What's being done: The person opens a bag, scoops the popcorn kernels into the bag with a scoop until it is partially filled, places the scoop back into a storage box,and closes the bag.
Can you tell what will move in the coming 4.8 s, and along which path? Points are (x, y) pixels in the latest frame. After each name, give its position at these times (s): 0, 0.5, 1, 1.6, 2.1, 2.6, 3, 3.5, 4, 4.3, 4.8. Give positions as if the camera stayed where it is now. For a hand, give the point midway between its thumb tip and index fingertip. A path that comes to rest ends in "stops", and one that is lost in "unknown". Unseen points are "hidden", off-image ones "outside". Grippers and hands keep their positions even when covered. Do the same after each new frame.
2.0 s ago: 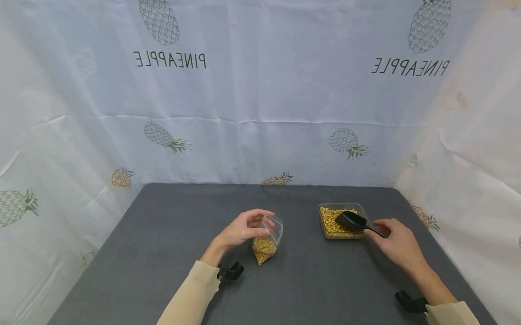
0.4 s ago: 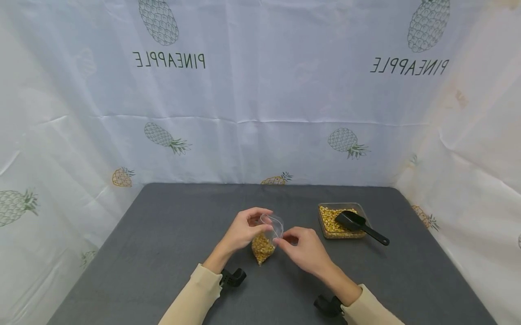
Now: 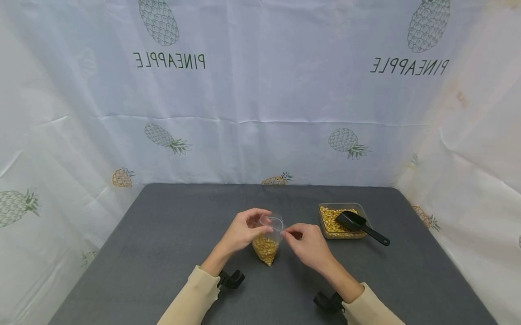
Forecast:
right hand: (282, 238) (291, 230) (295, 230) (294, 229) (294, 231) (288, 232) stops

